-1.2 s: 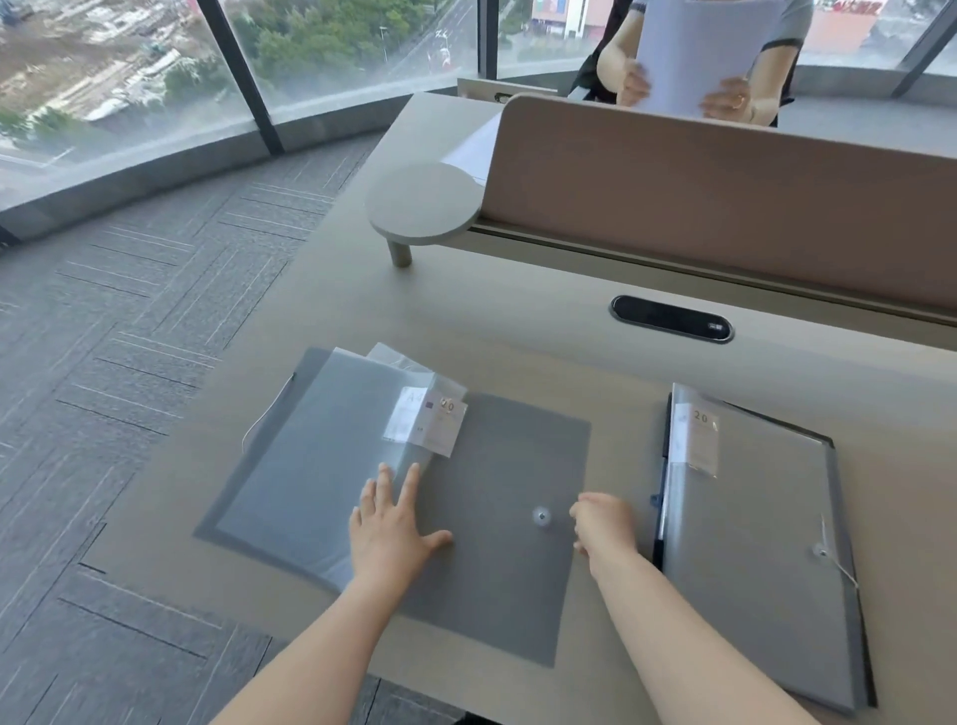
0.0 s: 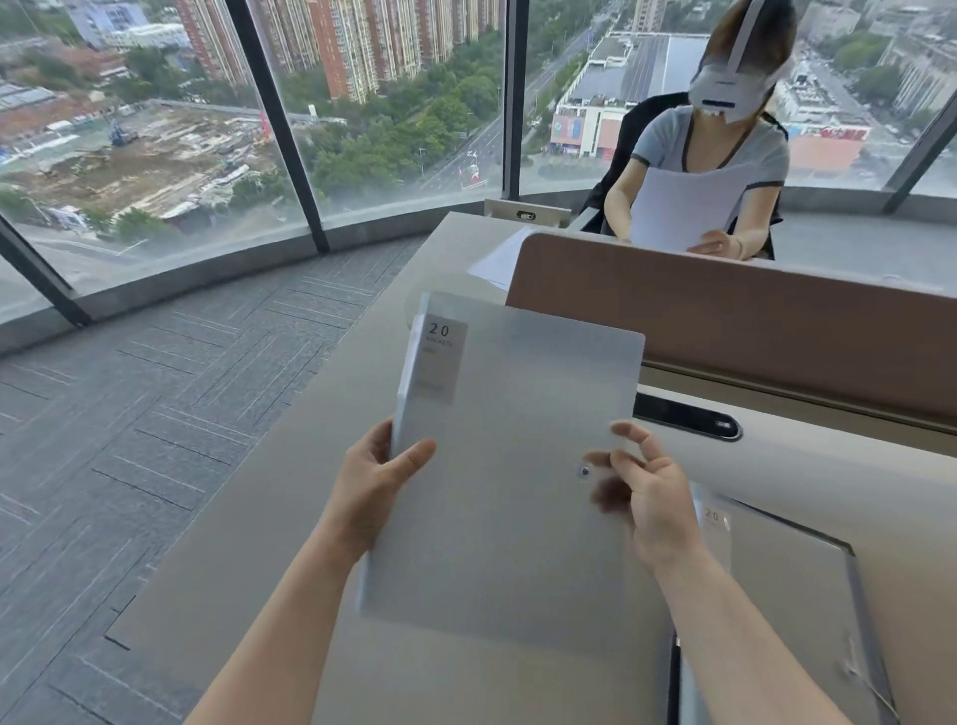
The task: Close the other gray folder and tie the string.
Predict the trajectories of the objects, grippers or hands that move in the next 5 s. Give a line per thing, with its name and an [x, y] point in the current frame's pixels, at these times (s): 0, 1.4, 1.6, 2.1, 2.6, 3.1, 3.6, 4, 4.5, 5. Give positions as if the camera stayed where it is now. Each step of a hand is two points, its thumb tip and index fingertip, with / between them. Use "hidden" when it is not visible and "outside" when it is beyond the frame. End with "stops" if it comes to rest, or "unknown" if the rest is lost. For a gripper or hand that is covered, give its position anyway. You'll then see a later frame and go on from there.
translucent gray folder with string: [508, 475] [481, 600] [478, 598] [481, 596] [482, 594] [480, 595] [482, 595] [481, 596] [479, 596] [476, 589]
left hand: [433, 449]/[433, 429] [430, 569]/[413, 562] [431, 573]/[397, 541] [510, 601]/[508, 541] [509, 603]/[507, 540] [509, 602]/[506, 541] [509, 602]/[506, 540] [499, 601]/[492, 534] [421, 571]/[387, 569] [424, 544]/[408, 549]
right hand: [616, 457]/[607, 430] [577, 615]/[579, 620] [582, 612]/[592, 622] [581, 582]/[573, 589] [530, 555]/[532, 569] [542, 601]/[546, 614] [566, 571]/[563, 585] [541, 543]/[549, 548] [581, 579]/[578, 579] [571, 590]/[570, 582]

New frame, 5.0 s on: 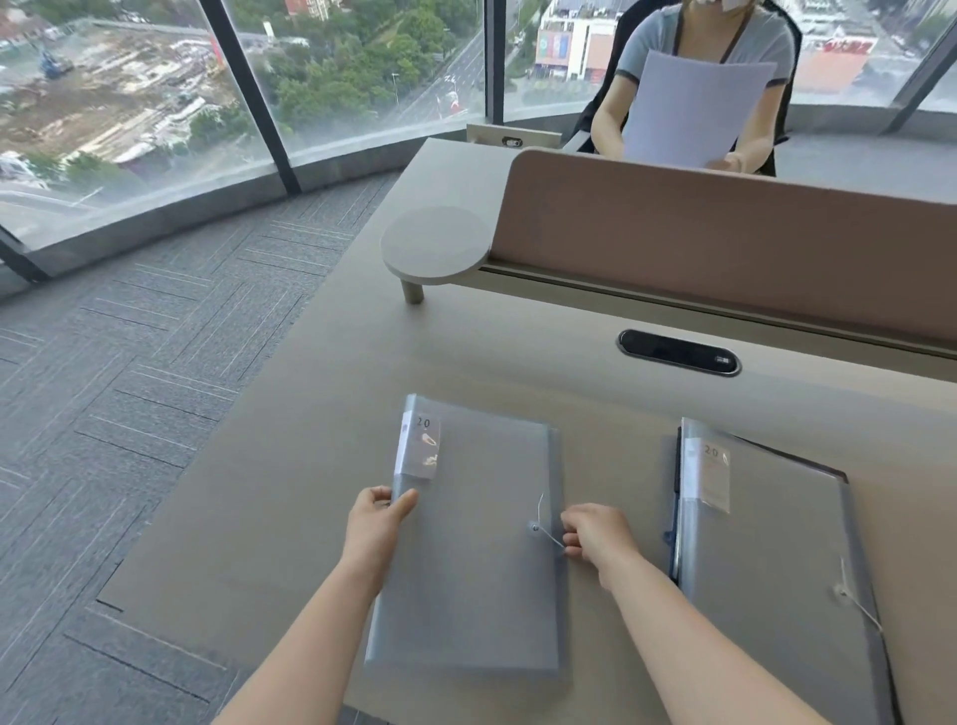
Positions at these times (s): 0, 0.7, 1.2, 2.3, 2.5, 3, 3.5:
translucent gray folder with string: [473, 535] [655, 488] [778, 577] [765, 580] [745, 568] [685, 524] [683, 526]
gray and black folder stack: [778, 565] [778, 565] [778, 565] [775, 595] [752, 582] [686, 535] [685, 537]
left hand: [417, 495]/[401, 500] [586, 429]/[571, 433] [702, 512]/[695, 502] [705, 527]/[706, 539] [684, 514]/[687, 522] [621, 477]/[626, 494] [618, 477]/[597, 475]
right hand: [569, 531]/[568, 524] [741, 500]/[738, 495] [869, 583]/[858, 574] [883, 620]/[857, 615] [858, 606]/[846, 610] [787, 554]/[773, 547] [810, 557]/[796, 542]

